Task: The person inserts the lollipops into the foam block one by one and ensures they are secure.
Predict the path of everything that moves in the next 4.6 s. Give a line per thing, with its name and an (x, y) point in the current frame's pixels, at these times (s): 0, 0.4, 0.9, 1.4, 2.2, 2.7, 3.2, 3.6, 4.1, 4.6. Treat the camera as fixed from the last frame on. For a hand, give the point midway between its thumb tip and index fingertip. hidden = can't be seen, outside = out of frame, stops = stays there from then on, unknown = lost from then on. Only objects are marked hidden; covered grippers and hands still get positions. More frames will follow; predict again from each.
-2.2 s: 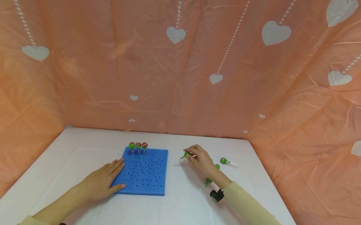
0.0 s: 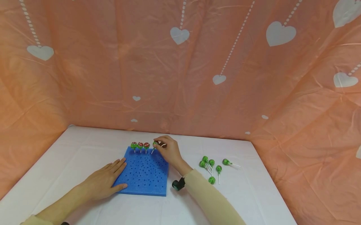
right hand: (152, 143) (150, 143) (150, 143) (149, 145) (149, 144) (154, 145) (169, 147) (185, 155) (205, 165) (211, 176)

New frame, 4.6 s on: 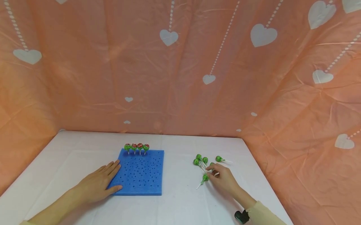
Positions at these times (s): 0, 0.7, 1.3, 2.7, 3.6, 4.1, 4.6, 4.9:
green and red wrapped lollipop: (205, 178) (205, 178) (205, 178) (184, 174) (171, 174) (170, 174) (171, 170) (171, 167)
right hand: (205, 173) (203, 177) (203, 176) (185, 168) (168, 172) (167, 173) (169, 170) (168, 167)

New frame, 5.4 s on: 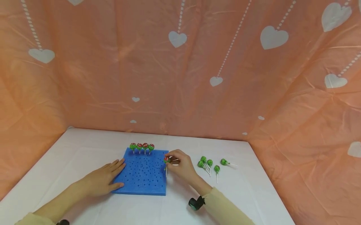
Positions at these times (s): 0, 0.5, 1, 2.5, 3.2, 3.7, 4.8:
green and red wrapped lollipop: (166, 160) (154, 156) (144, 153) (135, 153) stops
right hand: (164, 161) (150, 157) (140, 154) (132, 153) (130, 155) (129, 155) (147, 152)

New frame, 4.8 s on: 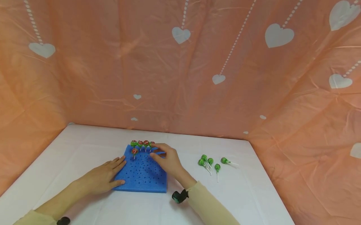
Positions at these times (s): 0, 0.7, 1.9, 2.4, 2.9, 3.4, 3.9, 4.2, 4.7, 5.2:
green and red wrapped lollipop: (204, 157) (204, 157) (204, 157) (204, 156) (204, 157) (203, 153) (195, 149) (189, 147) (175, 147) (162, 148)
right hand: (148, 150) (180, 146) (200, 155) (200, 157) (201, 157) (200, 152) (191, 148) (184, 147) (171, 145) (158, 148)

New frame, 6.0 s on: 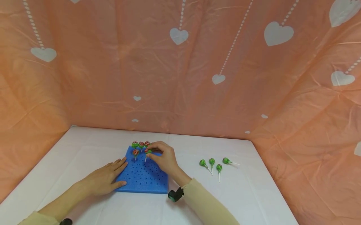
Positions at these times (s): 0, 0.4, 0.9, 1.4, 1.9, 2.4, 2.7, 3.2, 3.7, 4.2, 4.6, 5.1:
green and red wrapped lollipop: (148, 151) (144, 151) (142, 152) (142, 152) (141, 152) stops
right hand: (144, 151) (141, 151) (139, 152) (138, 152) (137, 153) (137, 155) (137, 155) (141, 153) (158, 150) (179, 150) (195, 153) (201, 159)

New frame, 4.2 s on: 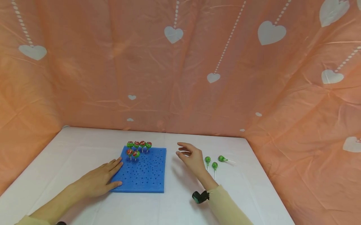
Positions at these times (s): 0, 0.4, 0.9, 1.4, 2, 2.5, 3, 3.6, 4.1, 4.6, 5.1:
green and red wrapped lollipop: (198, 161) (198, 161) (198, 161) (198, 160) (198, 160) (199, 160) (197, 156) (186, 153) (175, 151) (163, 150) (152, 150)
right hand: (175, 149) (191, 151) (197, 157) (195, 161) (195, 162) (196, 161) (195, 156) (182, 153) (171, 152) (159, 150) (149, 150)

